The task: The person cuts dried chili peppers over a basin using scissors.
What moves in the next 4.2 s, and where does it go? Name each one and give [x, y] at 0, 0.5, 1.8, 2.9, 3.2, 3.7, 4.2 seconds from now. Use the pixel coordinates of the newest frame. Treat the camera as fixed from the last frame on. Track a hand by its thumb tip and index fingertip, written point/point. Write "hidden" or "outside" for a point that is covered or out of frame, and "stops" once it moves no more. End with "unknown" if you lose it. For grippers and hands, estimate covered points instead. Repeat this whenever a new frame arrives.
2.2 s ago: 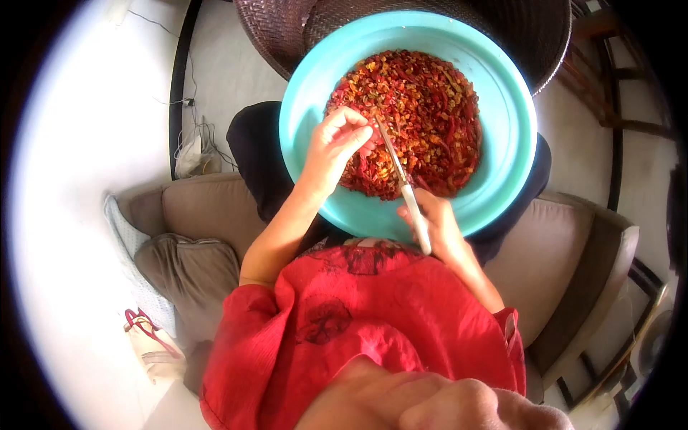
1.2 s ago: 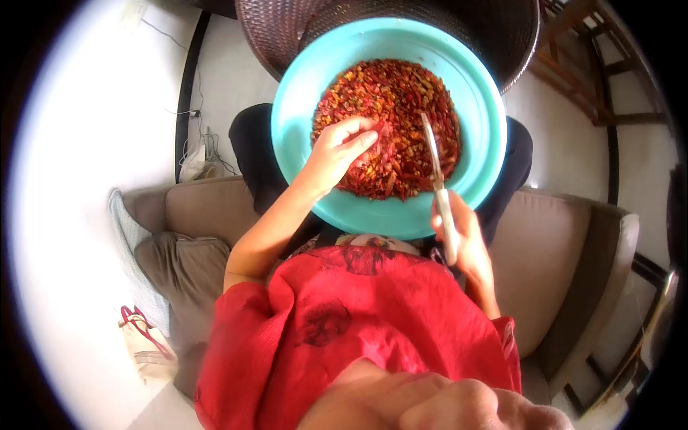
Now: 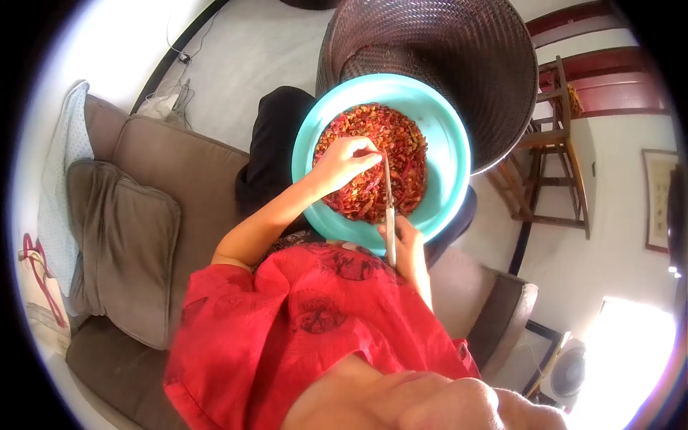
white-handled scissors: [390, 210] [386, 196] [393, 189] [397, 189] [396, 190] stops
small bunch of dried red chilies: [381, 155] [374, 141] [387, 133] stops
left hand: [378, 159]/[376, 159] [373, 146]/[374, 142] [380, 137]/[379, 134] [386, 135]/[384, 133] stops
right hand: [379, 228]/[388, 228] [377, 212]/[390, 215] [384, 204]/[388, 202] [387, 202]/[388, 203] [388, 205]/[388, 200] [384, 203]/[384, 205] [384, 205]/[387, 197]

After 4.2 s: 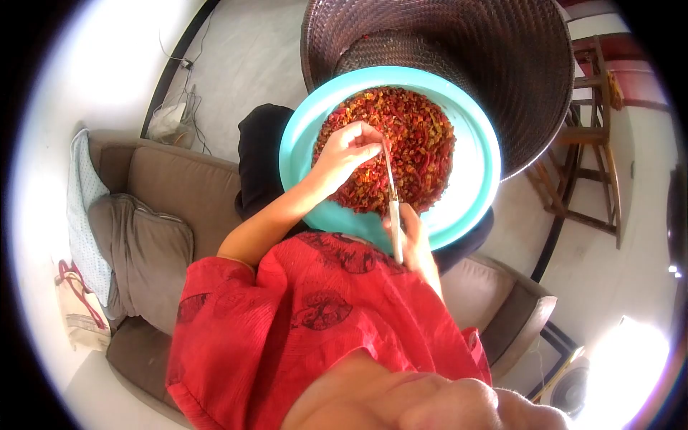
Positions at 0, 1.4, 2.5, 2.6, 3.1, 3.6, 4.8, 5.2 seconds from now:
white-handled scissors: [393, 201] [418, 213] [406, 204] stops
small bunch of dried red chilies: hidden [388, 157] [381, 141] [382, 141] [382, 145] [382, 149] [388, 149] [388, 149]
left hand: [380, 148]/[381, 140] [383, 157]/[398, 150] [372, 148]/[369, 148] [373, 148]/[369, 148] [375, 151]/[371, 152] [379, 154]/[376, 153] [387, 155]/[387, 156] [386, 153]/[387, 153]
right hand: [384, 222]/[391, 209] [411, 233]/[417, 230] [393, 225]/[403, 220] [393, 224]/[403, 220] [392, 226]/[401, 220] stops

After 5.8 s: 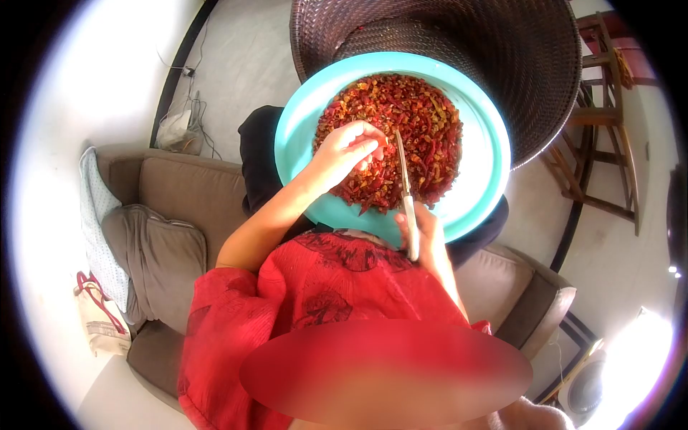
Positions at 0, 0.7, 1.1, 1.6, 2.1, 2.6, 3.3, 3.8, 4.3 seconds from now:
white-handled scissors: [407, 196] [402, 201] [401, 199] [404, 200] [402, 201] [400, 201] [457, 202] [433, 206] [408, 201]
small bunch of dried red chilies: hidden hidden hidden hidden hidden hidden [432, 152] [398, 134] [382, 142]
left hand: [377, 144]/[383, 144] [379, 144]/[380, 146] [379, 149]/[383, 147] [375, 148]/[376, 149] [377, 153]/[375, 152] [383, 148]/[380, 150] [415, 151]/[433, 148] [392, 142]/[393, 138] [376, 150]/[377, 146]
right hand: [394, 218]/[399, 212] [390, 224]/[393, 218] [391, 220]/[402, 211] [393, 222]/[404, 211] [389, 224]/[396, 217] [390, 223]/[400, 213] [449, 218]/[436, 219] [419, 228]/[422, 221] [395, 223]/[404, 217]

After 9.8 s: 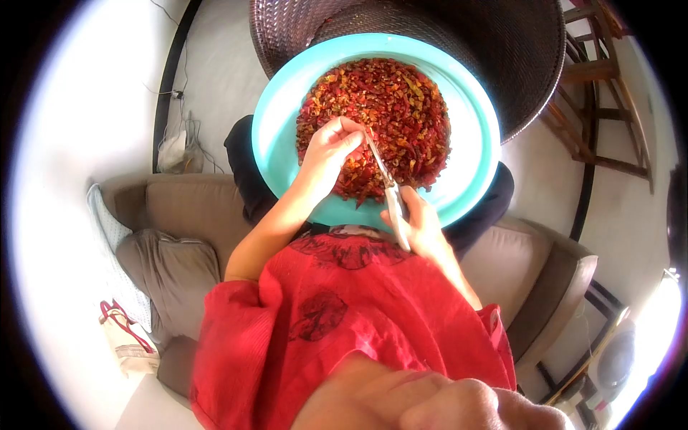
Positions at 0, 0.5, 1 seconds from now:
white-handled scissors: [390, 188] [417, 179] [416, 183]
small bunch of dried red chilies: hidden [390, 143] [371, 129]
left hand: [360, 132]/[360, 132] [388, 147]/[393, 136] [367, 140]/[356, 140]
right hand: [382, 211]/[398, 207] [403, 201]/[406, 201] [404, 205]/[408, 196]

